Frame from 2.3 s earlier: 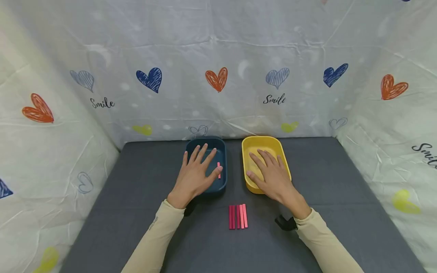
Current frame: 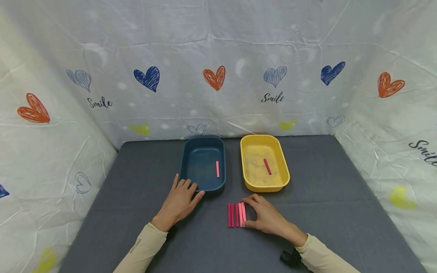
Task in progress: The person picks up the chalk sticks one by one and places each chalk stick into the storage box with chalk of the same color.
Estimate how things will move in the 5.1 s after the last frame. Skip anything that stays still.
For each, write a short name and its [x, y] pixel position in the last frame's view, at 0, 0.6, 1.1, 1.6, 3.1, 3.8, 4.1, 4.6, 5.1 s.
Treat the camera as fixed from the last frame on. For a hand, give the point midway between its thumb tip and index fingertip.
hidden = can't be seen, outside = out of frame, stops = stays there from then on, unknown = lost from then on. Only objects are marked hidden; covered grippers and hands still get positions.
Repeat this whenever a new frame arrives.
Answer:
light pink chalk stick: [244, 213] [244, 215] [246, 212] [244, 199] [207, 158] [197, 163] [197, 167] [198, 170] [198, 171]
right hand: [229, 210] [229, 211] [232, 210] [229, 197] [193, 156] [185, 162] [185, 165] [185, 169] [183, 161]

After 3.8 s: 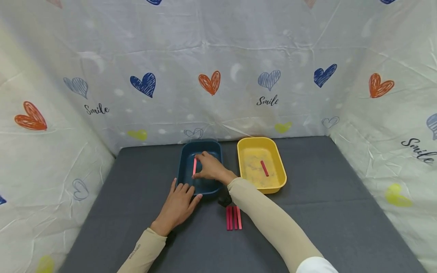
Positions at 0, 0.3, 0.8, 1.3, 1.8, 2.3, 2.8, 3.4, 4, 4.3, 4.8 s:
right hand: [182, 166] [182, 169] [183, 173] [180, 165] [182, 161] [195, 171] [207, 180] [217, 195] [222, 204] [224, 208] [225, 215]

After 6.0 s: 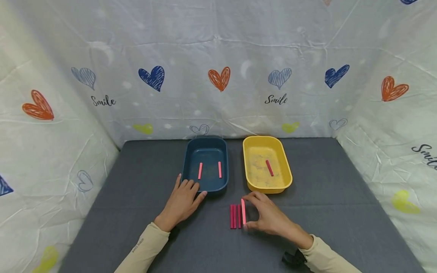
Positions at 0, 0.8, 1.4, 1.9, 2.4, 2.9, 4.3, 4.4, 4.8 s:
light pink chalk stick: [244, 212] [240, 185] [226, 171] [214, 163] [205, 158] [201, 157] [202, 169] stops
right hand: [230, 210] [227, 184] [213, 170] [201, 162] [193, 157] [189, 156] [189, 167] stops

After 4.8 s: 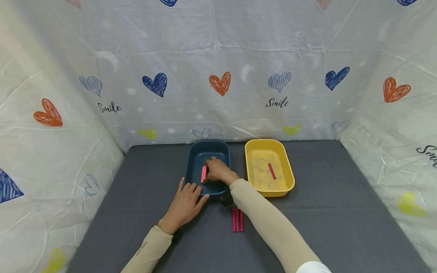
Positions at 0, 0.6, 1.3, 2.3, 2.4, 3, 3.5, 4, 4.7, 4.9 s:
right hand: [192, 172] [189, 165] [190, 160] [212, 171] [215, 171] [233, 175] [245, 181] [255, 182] [259, 189] [260, 190]

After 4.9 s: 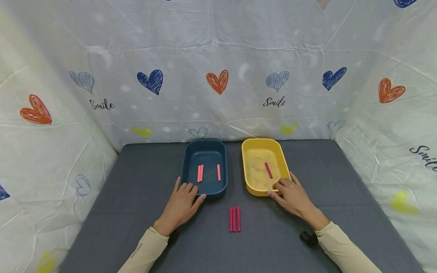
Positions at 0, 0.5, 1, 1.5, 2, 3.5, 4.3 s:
dark red chalk stick: [231, 220] [231, 220] [231, 220] [231, 220] [231, 220] [231, 220] [231, 207]
left hand: [189, 194] [189, 193] [193, 189] [201, 193] [215, 214] [219, 218] [219, 205]

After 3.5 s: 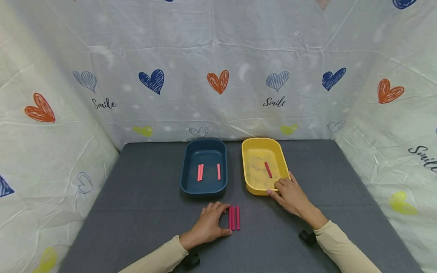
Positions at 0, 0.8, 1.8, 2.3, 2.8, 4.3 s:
dark red chalk stick: [230, 218] [230, 206] [241, 180] [251, 168] [259, 164] [265, 168]
left hand: [218, 216] [218, 204] [229, 179] [238, 169] [246, 164] [251, 170]

